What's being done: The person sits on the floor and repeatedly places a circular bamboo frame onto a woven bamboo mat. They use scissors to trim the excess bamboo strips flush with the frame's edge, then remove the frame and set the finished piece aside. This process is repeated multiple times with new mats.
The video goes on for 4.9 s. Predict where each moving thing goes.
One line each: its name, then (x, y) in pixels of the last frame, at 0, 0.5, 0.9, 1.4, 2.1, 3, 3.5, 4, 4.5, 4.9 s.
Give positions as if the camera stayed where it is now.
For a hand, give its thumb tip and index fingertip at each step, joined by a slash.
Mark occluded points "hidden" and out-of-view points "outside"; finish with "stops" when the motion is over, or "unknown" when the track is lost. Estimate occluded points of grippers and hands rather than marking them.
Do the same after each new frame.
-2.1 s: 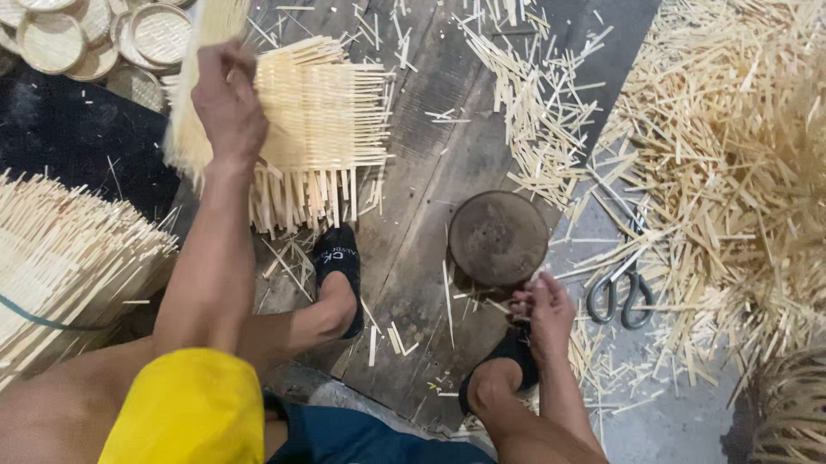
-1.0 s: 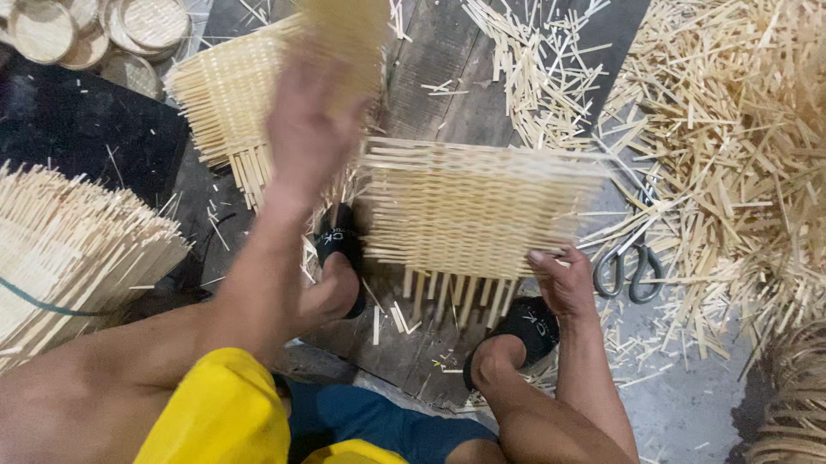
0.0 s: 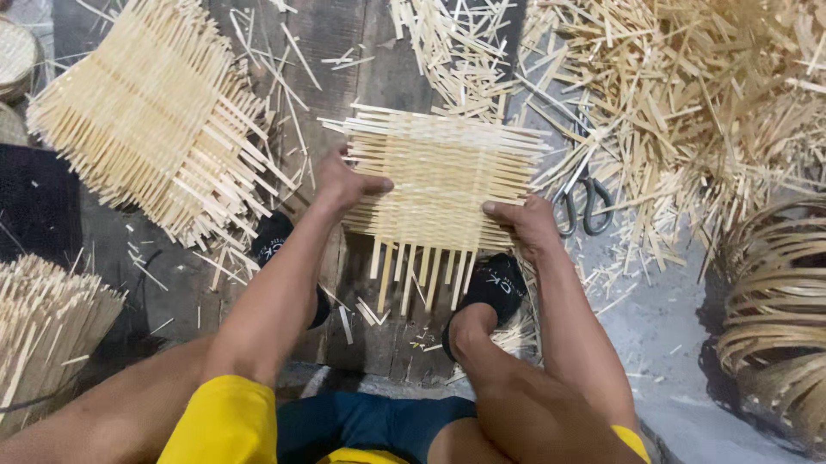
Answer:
woven bamboo mat: (436, 183) (441, 184) (454, 198) stops
thin bamboo hoop: hidden hidden hidden hidden hidden hidden (700, 401) (681, 412) (618, 218) (574, 109)
small bunch of bamboo hoops: hidden hidden hidden outside outside (648, 316) (657, 312) stops
left hand: (391, 186)/(354, 148) (419, 215)/(445, 181) (412, 250)/(441, 205) (401, 257)/(430, 206) (396, 254)/(423, 200) (412, 249)/(434, 195) (415, 246)/(434, 191) (489, 250)/(504, 182) (562, 167)/(566, 156) (485, 125)/(494, 108)
right hand: (492, 208)/(492, 194) (489, 212)/(493, 198) (512, 220)/(524, 210) outside outside (648, 340)/(645, 332) (656, 354)/(697, 342) (634, 373)/(653, 364) (665, 306)/(645, 298) (690, 231)/(745, 182)

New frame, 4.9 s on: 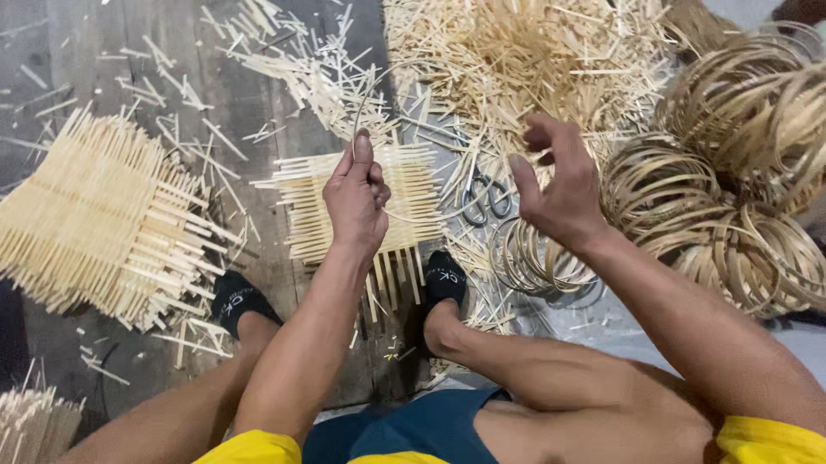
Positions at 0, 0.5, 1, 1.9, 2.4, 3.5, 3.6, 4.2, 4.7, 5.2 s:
thin bamboo hoop: (419, 116) (417, 184) (392, 191) (393, 208) (367, 186) (363, 205) (364, 206) (370, 208) stops
left hand: (363, 140)/(370, 131) (348, 128)/(358, 150) (339, 124)/(329, 150) (338, 152)/(340, 181) (299, 150)/(317, 160) (313, 213)/(311, 207) (315, 215)/(311, 210) (323, 217)/(317, 212) (359, 170)/(357, 164) (360, 167)/(358, 167)
right hand: (506, 163)/(521, 124) (468, 105)/(464, 150) (448, 128)/(470, 167) (430, 148)/(450, 177) (424, 169)/(427, 171) (405, 193)/(409, 188) (407, 194)/(410, 190) (412, 196)/(414, 192) (351, 260)/(360, 204) (345, 272)/(349, 228)

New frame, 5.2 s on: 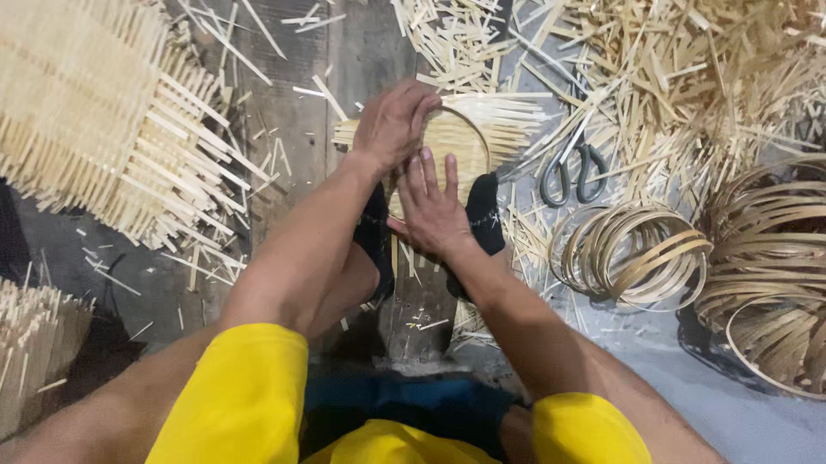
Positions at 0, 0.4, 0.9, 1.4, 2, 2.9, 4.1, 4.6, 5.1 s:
woven bamboo mat: (436, 155) (426, 169) (428, 172) (463, 190) (426, 152) (437, 156) (429, 166) stops
round wooden mold: hidden hidden hidden (446, 188) (415, 155) (427, 159) (421, 168) (422, 169) (426, 172)
large metal scissors: (576, 152) (576, 152) (576, 152) (576, 152) (553, 188) (530, 179) (525, 170) (509, 164) (505, 167)
left hand: (437, 100)/(434, 96) (431, 96)/(433, 92) (441, 140)/(430, 111) (456, 191)/(462, 189) (447, 193)/(417, 130) (457, 189)/(434, 128) (439, 214)/(457, 153) (450, 211)/(451, 146) (435, 221)/(455, 157)
right hand: (386, 222)/(402, 171) (457, 110)/(455, 107) (518, 84)/(515, 91) (563, 197)/(568, 189) (531, 220)/(529, 210) (523, 190)/(547, 181) (520, 186)/(544, 172) (516, 175)/(538, 160) (500, 181)/(534, 159)

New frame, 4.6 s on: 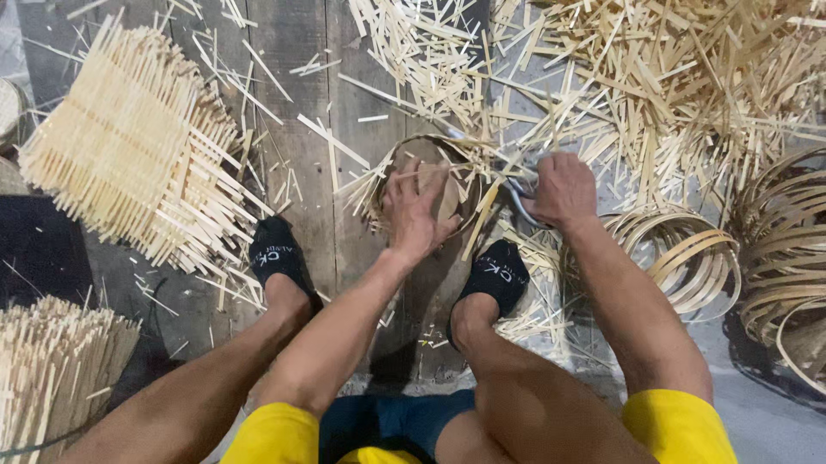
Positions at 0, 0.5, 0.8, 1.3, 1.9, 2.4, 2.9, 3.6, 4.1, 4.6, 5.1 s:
woven bamboo mat: (426, 183) (430, 186) (430, 188) (430, 188) (431, 184) (429, 188) (429, 192) (435, 202) (435, 212) (430, 207) (435, 203)
round wooden mold: (426, 188) (430, 191) (430, 191) (431, 194) (431, 188) (429, 190) (429, 192) (435, 202) (433, 214) (427, 207) (433, 197)
large metal scissors: (512, 178) (507, 181) (506, 198) (499, 182) (517, 186) (514, 187) (511, 183) (581, 159) stops
left hand: (458, 228)/(451, 165) (444, 238)/(457, 174) (447, 240)/(456, 175) (440, 238)/(460, 177) (454, 224)/(444, 160) (444, 227)/(455, 172) (450, 226)/(454, 172) (446, 187)/(406, 148) (444, 164)/(437, 155) (385, 185)/(382, 187) (389, 199)/(394, 196)
right hand: (525, 190)/(547, 174) (508, 197)/(542, 173) (511, 207)/(537, 183) (511, 194)/(541, 176) (530, 204)/(551, 179) (525, 194)/(553, 181) (515, 193)/(542, 174) (559, 192)/(618, 166) (477, 204)/(479, 208) (469, 225)/(469, 229) (480, 217)/(473, 222)

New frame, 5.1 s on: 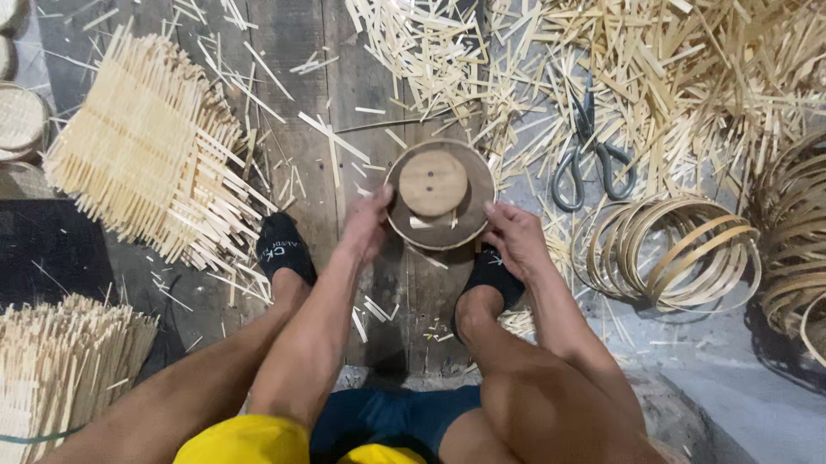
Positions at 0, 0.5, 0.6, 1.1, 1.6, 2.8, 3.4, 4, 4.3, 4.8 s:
woven bamboo mat: (440, 196) (440, 189) (433, 179) (456, 182) (388, 170) hidden hidden hidden hidden hidden
woven bamboo mat: (152, 148) (152, 148) (152, 148) (152, 148) (152, 148) (125, 142) (30, 68) (398, 155) (398, 166) (401, 172)
round wooden mold: (438, 191) (440, 185) (437, 178) (462, 195) (515, 197) (413, 156) (413, 156) hidden hidden hidden
left hand: (394, 194)/(399, 191) (415, 216)/(417, 210) (405, 207)/(405, 192) (434, 166)/(441, 161) (346, 155)/(354, 159) (252, 152)/(200, 110) outside/(9, 91) (457, 266)/(469, 228) (408, 223)/(423, 159) (403, 237)/(426, 181)
right hand: (485, 209)/(478, 214) (474, 217)/(471, 227) (479, 207)/(476, 212) (475, 214)/(467, 197) (546, 220)/(525, 191) (470, 182)/(464, 191) (474, 193)/(465, 199) (472, 176)/(473, 159) (469, 185)/(470, 171) (470, 193)/(475, 178)

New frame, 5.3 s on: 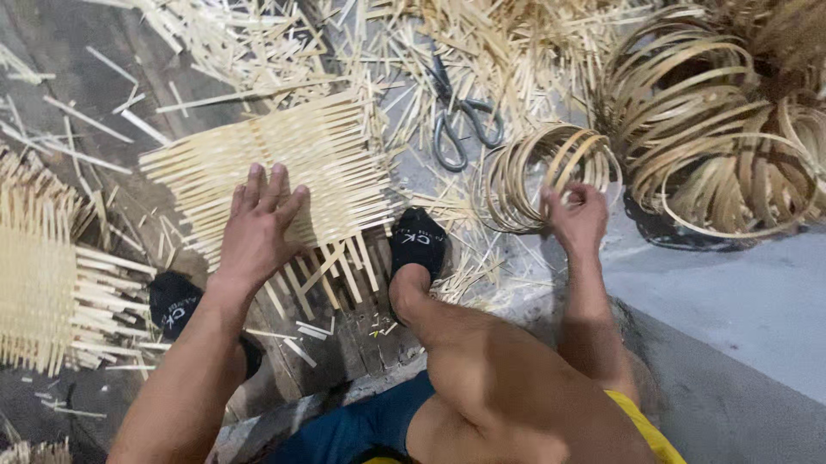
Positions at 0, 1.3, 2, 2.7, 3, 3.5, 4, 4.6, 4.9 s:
thin bamboo hoop: (577, 174) (402, 281) (296, 161) (299, 183) (284, 168) (292, 163) (289, 162) (301, 163) (302, 166)
left hand: (306, 250)/(305, 188) (285, 125)/(346, 190) (126, 119)/(168, 139) (170, 118)/(169, 163) (168, 132)/(191, 166) (238, 179)/(227, 171) (234, 179)/(222, 174) (246, 181)/(231, 179) (246, 185)/(233, 182)
right hand: (553, 190)/(570, 190) (330, 214)/(326, 199) (391, 39)/(364, 90) (363, 88)/(399, 150) (357, 105)/(361, 130) (339, 137)/(345, 123) (339, 138)/(343, 130) (348, 138)/(353, 131) (353, 144)/(355, 138)

